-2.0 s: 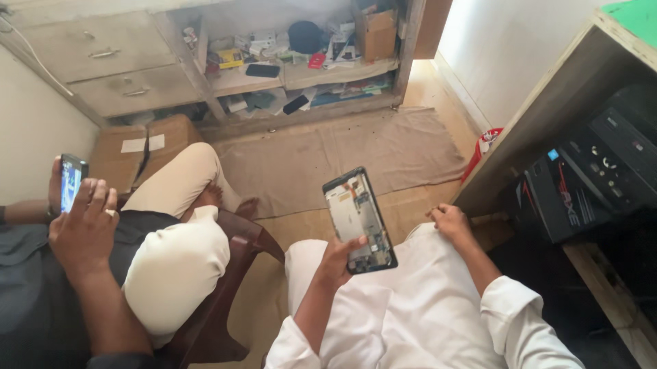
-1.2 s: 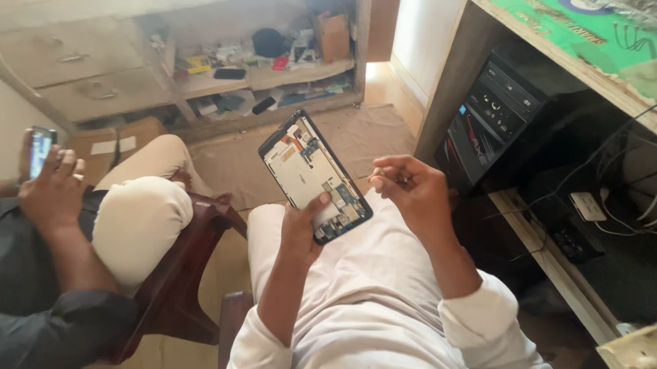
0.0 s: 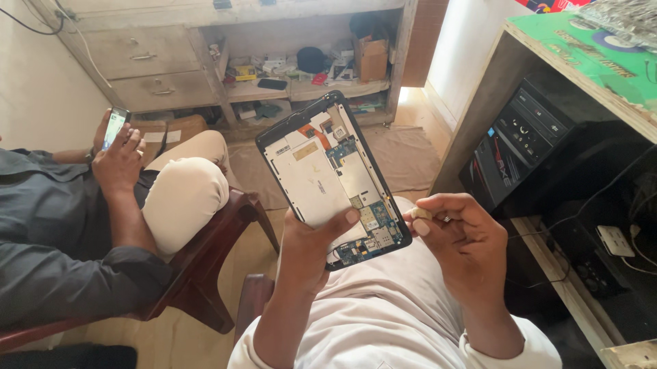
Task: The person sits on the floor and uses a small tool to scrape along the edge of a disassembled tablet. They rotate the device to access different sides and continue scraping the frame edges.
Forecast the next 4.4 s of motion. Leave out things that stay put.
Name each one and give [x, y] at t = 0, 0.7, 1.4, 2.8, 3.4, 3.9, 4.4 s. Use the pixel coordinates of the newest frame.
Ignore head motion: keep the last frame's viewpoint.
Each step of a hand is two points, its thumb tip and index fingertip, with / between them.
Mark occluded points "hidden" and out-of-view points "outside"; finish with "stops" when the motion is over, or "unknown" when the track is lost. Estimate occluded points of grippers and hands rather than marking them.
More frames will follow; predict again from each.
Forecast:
small beige scraping tool: [420, 213] [418, 216] [417, 218] [418, 228] [424, 231] stops
left hand: [356, 216]/[348, 189] [361, 219]/[357, 193] [356, 212]/[353, 187] [359, 217]/[354, 190] [360, 222]/[356, 192] [369, 229]/[357, 197] [369, 228]/[360, 198]
right hand: [419, 222]/[422, 202] [420, 225]/[419, 206] [417, 223]/[411, 203] [416, 240]/[425, 215] stops

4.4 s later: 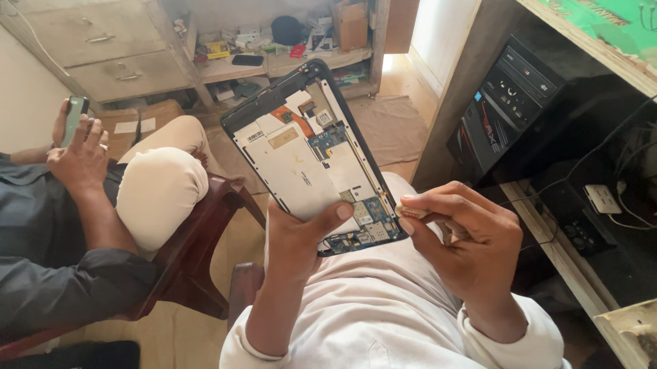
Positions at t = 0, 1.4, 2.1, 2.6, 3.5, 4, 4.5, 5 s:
disassembled tablet: [316, 162] [326, 163] [330, 166] [345, 171] [314, 160] [314, 164] [321, 167] [322, 165]
small beige scraping tool: [410, 211] [405, 205] [409, 215] [427, 195] [410, 205] [408, 207] [415, 218] [413, 216]
left hand: [352, 210]/[341, 178] [348, 210]/[342, 179] [346, 205]/[344, 177] [338, 194]/[356, 188] [344, 204]/[335, 177] [352, 213]/[339, 186] [354, 217]/[343, 188] [355, 214]/[344, 183]
right hand: [404, 217]/[410, 195] [398, 211]/[402, 190] [403, 222]/[406, 202] [427, 202]/[426, 182] [407, 214]/[404, 189] [407, 213]/[405, 192] [410, 225]/[407, 208] [409, 222]/[405, 205]

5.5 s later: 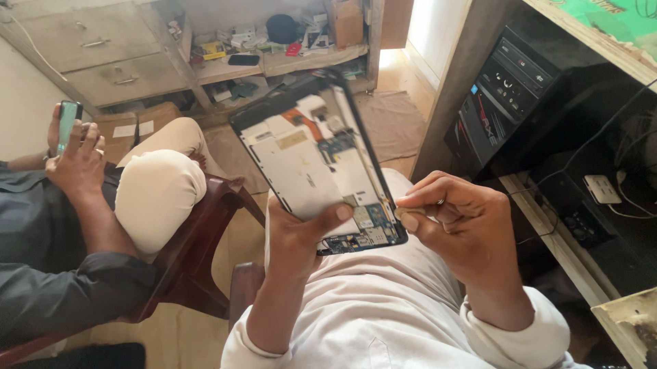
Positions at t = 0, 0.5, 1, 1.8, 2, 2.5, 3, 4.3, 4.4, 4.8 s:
left hand: [349, 211]/[338, 181] [349, 214]/[338, 182] [347, 218]/[341, 185] [340, 203]/[333, 178] [339, 208]/[335, 182] [340, 206]/[334, 178] [335, 204]/[330, 177] [348, 214]/[339, 184] [344, 209]/[336, 180] [348, 217]/[340, 181]

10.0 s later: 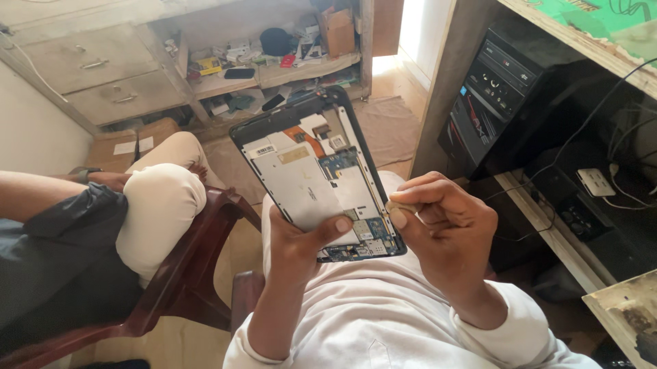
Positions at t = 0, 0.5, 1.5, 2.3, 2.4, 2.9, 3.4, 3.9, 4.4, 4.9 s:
disassembled tablet: [319, 177] [325, 180] [316, 175] [323, 173] [326, 176] [346, 212] [349, 200] stops
small beige scraping tool: [400, 207] [402, 206] [398, 228] [406, 208] [408, 211] [408, 234] [409, 258] [436, 213] [424, 212] [413, 211]
left hand: [349, 223]/[339, 190] [351, 226]/[344, 193] [327, 213]/[327, 185] [321, 197]/[337, 183] [322, 199]/[341, 185] [336, 243]/[357, 214] [339, 226]/[365, 210] [342, 216]/[367, 202] stops
right hand: [393, 211]/[396, 196] [395, 212]/[398, 196] [393, 233]/[394, 217] [412, 209]/[396, 188] [415, 211]/[401, 189] [454, 280]/[451, 271] [404, 266]/[399, 230] [433, 209]/[422, 169] [407, 209]/[385, 172] [403, 202]/[389, 164]

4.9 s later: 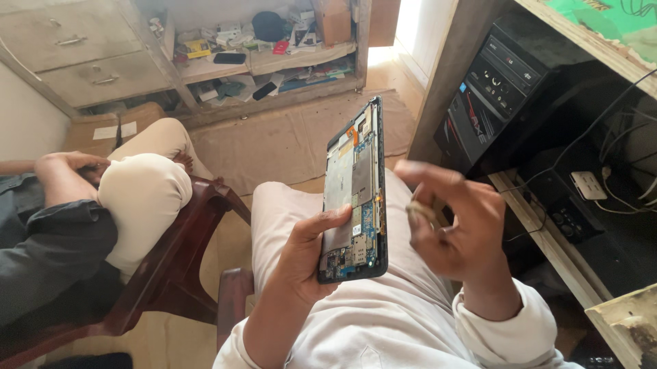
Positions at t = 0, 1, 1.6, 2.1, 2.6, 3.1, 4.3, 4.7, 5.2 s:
disassembled tablet: [354, 195] [352, 183] [343, 177] [339, 179] [348, 181] [347, 184] [375, 201] [362, 191] [350, 183]
small beige scraping tool: [420, 212] hidden hidden hidden hidden hidden hidden hidden [433, 228]
left hand: [343, 209]/[367, 204] [347, 206]/[364, 190] [352, 214]/[358, 191] [353, 220]/[358, 195] [354, 219]/[362, 193] [354, 222]/[361, 193] [359, 218]/[395, 213] [354, 215]/[377, 194] [355, 224]/[360, 194]
right hand: [409, 203]/[397, 163] [415, 182]/[399, 188] [409, 202]/[382, 199] [408, 199]/[375, 196] [413, 201]/[388, 202] [408, 209]/[374, 206] [412, 208]/[395, 226] [412, 221]/[382, 231] [413, 238]/[391, 240]

